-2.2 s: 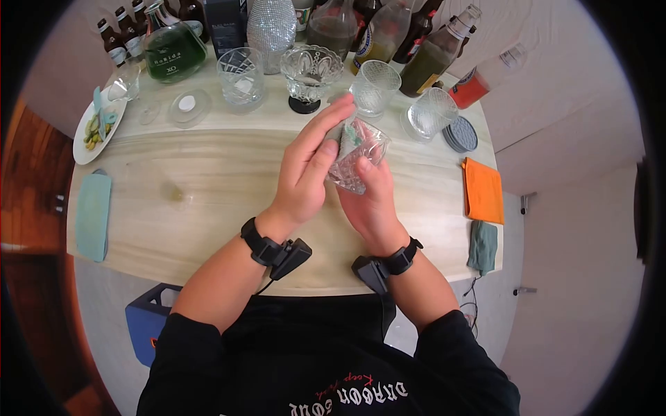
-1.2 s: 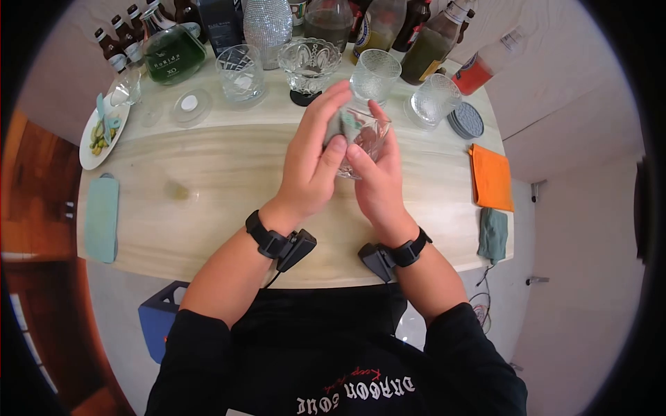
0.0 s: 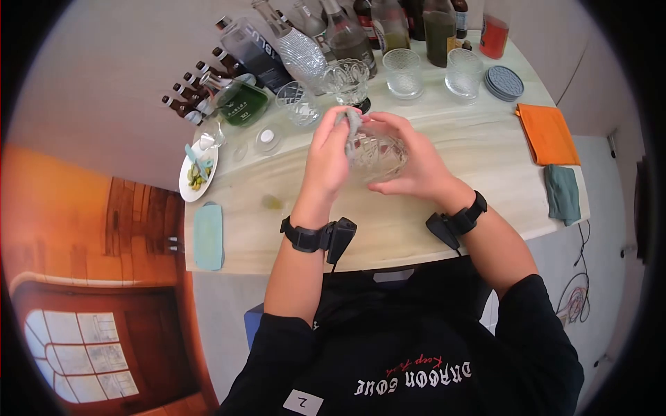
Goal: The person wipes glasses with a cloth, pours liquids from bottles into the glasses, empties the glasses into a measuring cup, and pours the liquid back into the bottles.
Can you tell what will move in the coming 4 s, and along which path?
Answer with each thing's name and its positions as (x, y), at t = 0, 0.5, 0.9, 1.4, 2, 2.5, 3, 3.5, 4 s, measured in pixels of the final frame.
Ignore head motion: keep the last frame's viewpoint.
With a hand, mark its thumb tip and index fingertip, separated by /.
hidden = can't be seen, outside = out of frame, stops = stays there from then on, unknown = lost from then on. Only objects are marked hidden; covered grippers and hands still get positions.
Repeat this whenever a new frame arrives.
diamond-cut glass tumbler: (377, 152) (379, 139) (339, 134) (243, 128) (257, 129) stops
gray-green wiping cloth: (350, 130) (358, 166) (335, 194) (321, 204) (305, 216) (307, 222) stops
clear plastic measuring cup: (263, 193) (263, 193) (263, 193) (263, 193) (263, 193) (263, 193) (257, 193) (276, 10) outside
left hand: (347, 120)/(358, 111) (351, 175)/(342, 146) (334, 195)/(328, 189) (339, 238)/(321, 208) (327, 253)/(309, 221) (323, 253)/(313, 227) (300, 247)/(290, 236) (304, 243)/(294, 233) (309, 241)/(298, 226)
right hand: (374, 186)/(372, 113) (371, 168)/(380, 105) (335, 163)/(338, 97) (243, 147)/(246, 106) (254, 144)/(261, 104) (262, 174)/(250, 132) (255, 208)/(255, 189) (262, 23)/outside outside

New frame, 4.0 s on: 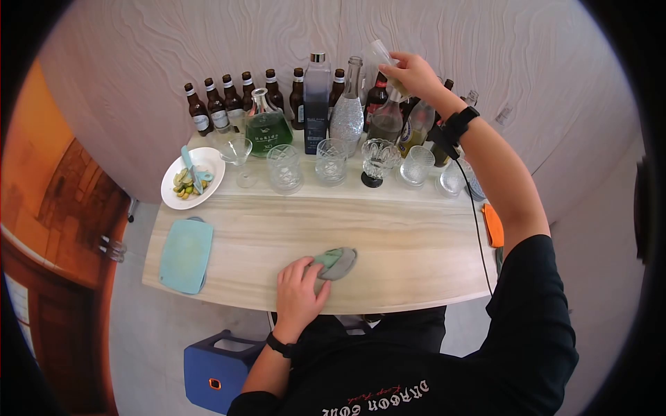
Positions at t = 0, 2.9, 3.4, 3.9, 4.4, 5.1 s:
clear plastic measuring cup: (387, 59) (373, 50) (367, 46) (362, 42) (357, 42) (355, 40)
right hand: (382, 67)/(389, 56) (376, 47)/(377, 44) (373, 41)/(367, 35) (365, 36)/(356, 29) (361, 37)/(355, 32) (360, 34)/(346, 30)

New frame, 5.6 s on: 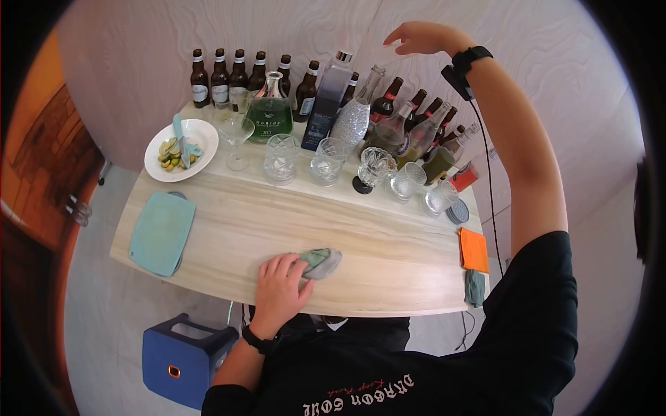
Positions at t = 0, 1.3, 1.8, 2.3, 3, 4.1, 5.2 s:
clear plastic measuring cup: (388, 52) (394, 61) (397, 62) (398, 65) (382, 70) (213, 213) (213, 213)
right hand: (402, 52)/(389, 44) (402, 69)/(401, 58) (399, 72)/(404, 62) (397, 77)/(404, 67) (372, 79)/(392, 59) (235, 203)/(235, 173) (223, 147)/(247, 107)

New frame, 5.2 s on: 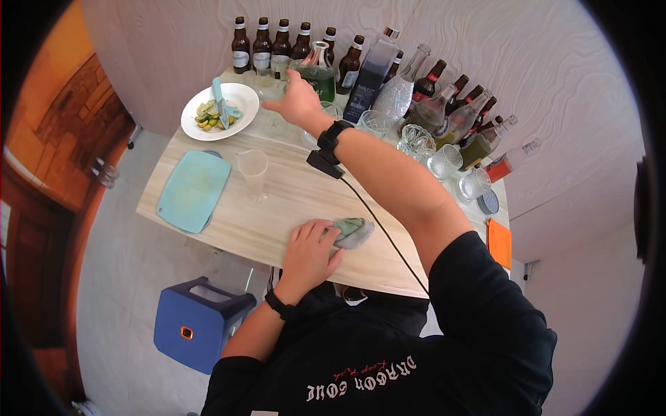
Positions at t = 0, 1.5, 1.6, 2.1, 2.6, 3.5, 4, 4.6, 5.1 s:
gray-green wiping cloth: (352, 232) (354, 235) (352, 237) (413, 181) (416, 187) (428, 193) (437, 189) (433, 199) (439, 199)
clear martini glass: (271, 94) (362, 136) (361, 137) (391, 170) (422, 185) (421, 198) (422, 192) (432, 208) (434, 202)
left hand: (340, 251)/(337, 233) (360, 147)/(370, 156) (357, 147)/(367, 154) (383, 183)/(388, 193) (416, 199)/(411, 205) (412, 210)/(403, 216) (413, 205)/(406, 219) (414, 220)/(402, 232) (409, 225)/(412, 214)
right hand: (264, 110)/(291, 73) (373, 252)/(363, 226) (369, 253)/(361, 231) (416, 185)/(415, 181) (428, 191)/(420, 182) (444, 194)/(424, 178) (440, 200)/(422, 180) (421, 222)/(414, 189) (423, 207)/(424, 184)

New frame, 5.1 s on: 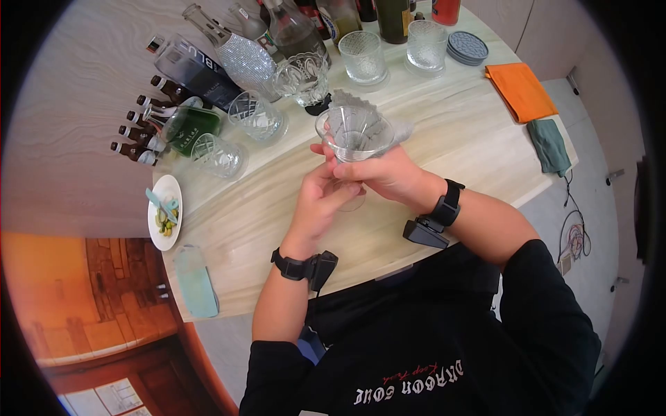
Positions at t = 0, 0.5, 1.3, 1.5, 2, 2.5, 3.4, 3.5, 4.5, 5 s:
gray-green wiping cloth: (363, 124) (363, 130) (360, 141) (367, 128) (359, 152) (368, 140) (366, 140) (365, 138) (363, 170) (361, 142)
clear martini glass: (354, 139) (354, 146) (351, 161) (353, 148) (347, 175) (350, 161) (353, 161) (351, 161) (357, 197) (353, 171)
left hand: (357, 185)/(356, 165) (338, 192)/(352, 177) (321, 158)/(360, 168) (316, 153)/(350, 153) (310, 159)/(357, 176) (312, 157)/(335, 139) (314, 160)/(347, 148) (313, 162)/(347, 151) (326, 167)/(368, 168) (326, 169)/(370, 180)
right hand: (336, 166)/(326, 127) (346, 183)/(321, 135) (341, 203)/(318, 153) (336, 183)/(327, 143) (340, 212)/(310, 157) (334, 191)/(322, 148) (342, 204)/(315, 148) (344, 199)/(318, 142) (354, 236)/(311, 185) (343, 210)/(314, 139)

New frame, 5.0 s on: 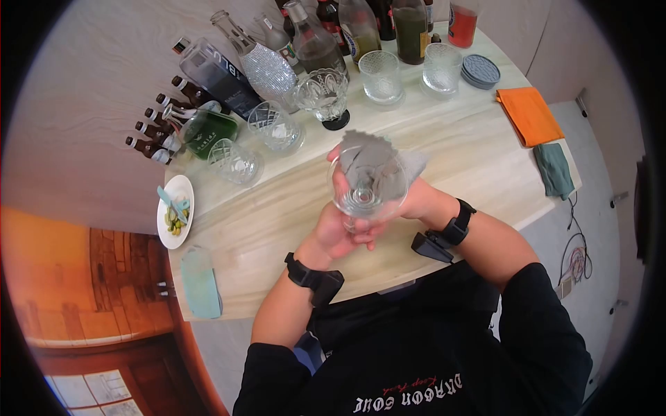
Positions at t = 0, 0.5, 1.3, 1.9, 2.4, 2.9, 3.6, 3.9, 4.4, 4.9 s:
gray-green wiping cloth: (377, 160) (363, 164) (375, 189) (366, 148) (366, 142) (364, 142) (366, 172) (367, 162) (367, 158) (379, 205)
clear martini glass: (367, 187) (354, 182) (373, 189) (350, 161) (344, 157) (341, 150) (369, 184) (367, 174) (364, 171) (378, 219)
left hand: (341, 183)/(382, 196) (332, 178)/(374, 178) (349, 183)/(382, 198) (336, 178)/(368, 184) (333, 178)/(358, 185) (327, 175)/(346, 177) (354, 188)/(375, 200) (341, 177)/(371, 184) (335, 175)/(359, 174) (359, 207)/(391, 205)
right hand: (356, 223)/(333, 154) (340, 214)/(327, 172) (346, 230)/(343, 208) (469, 181)/(349, 103) (362, 204)/(343, 111) (372, 179)/(336, 118) (372, 229)/(327, 180) (362, 226)/(329, 157) (357, 216)/(333, 148) (397, 270)/(344, 231)

